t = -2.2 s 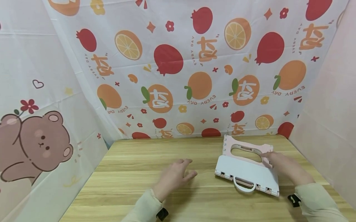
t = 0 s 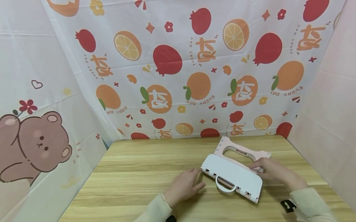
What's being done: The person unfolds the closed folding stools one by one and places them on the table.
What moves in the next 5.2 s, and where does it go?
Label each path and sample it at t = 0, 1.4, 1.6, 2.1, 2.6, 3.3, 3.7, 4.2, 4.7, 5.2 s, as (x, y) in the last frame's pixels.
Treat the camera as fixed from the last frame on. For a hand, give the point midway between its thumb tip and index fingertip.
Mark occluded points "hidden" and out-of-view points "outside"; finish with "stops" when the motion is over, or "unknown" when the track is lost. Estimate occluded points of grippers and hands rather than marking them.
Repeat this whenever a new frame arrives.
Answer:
pink and white folding stool: (236, 168) (221, 169) (219, 170) (216, 170) (212, 174) (205, 175) (201, 175) (200, 175) (198, 175) (196, 173)
left hand: (194, 178) (181, 170) (180, 170) (177, 167) (176, 167) (171, 168) (170, 169) (164, 174) (162, 172) (160, 168)
right hand: (244, 173) (227, 175) (225, 177) (221, 181) (215, 187) (203, 191) (199, 195) (198, 196) (195, 196) (194, 194)

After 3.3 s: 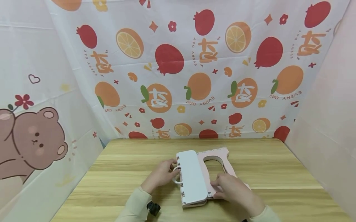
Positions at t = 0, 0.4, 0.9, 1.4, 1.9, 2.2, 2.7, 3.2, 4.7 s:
pink and white folding stool: (204, 176) (200, 176) (198, 176) (196, 176) (195, 174) (194, 173) (191, 170) (189, 168) (189, 163)
left hand: (170, 168) (168, 169) (162, 175) (160, 173) (158, 168) (156, 165) (155, 157) (155, 149) (167, 142)
right hand: (202, 192) (198, 197) (196, 198) (194, 197) (192, 195) (191, 194) (187, 192) (184, 190) (184, 181)

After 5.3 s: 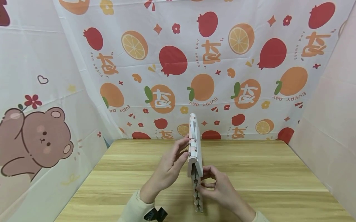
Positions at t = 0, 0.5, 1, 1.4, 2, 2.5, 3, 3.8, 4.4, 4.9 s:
pink and white folding stool: (196, 162) (196, 161) (196, 161) (197, 161) (196, 161) (200, 161) (201, 162) (200, 164) (201, 166) (202, 167)
left hand: (180, 147) (182, 149) (179, 168) (186, 180) (188, 180) (187, 181) (183, 183) (175, 184) (173, 186) (172, 187)
right hand: (188, 180) (188, 179) (188, 179) (187, 183) (187, 188) (194, 187) (200, 188) (207, 189) (210, 189) unknown

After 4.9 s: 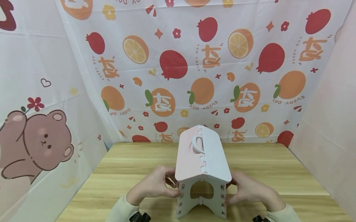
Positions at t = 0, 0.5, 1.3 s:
left hand: (172, 190) (172, 180) unknown

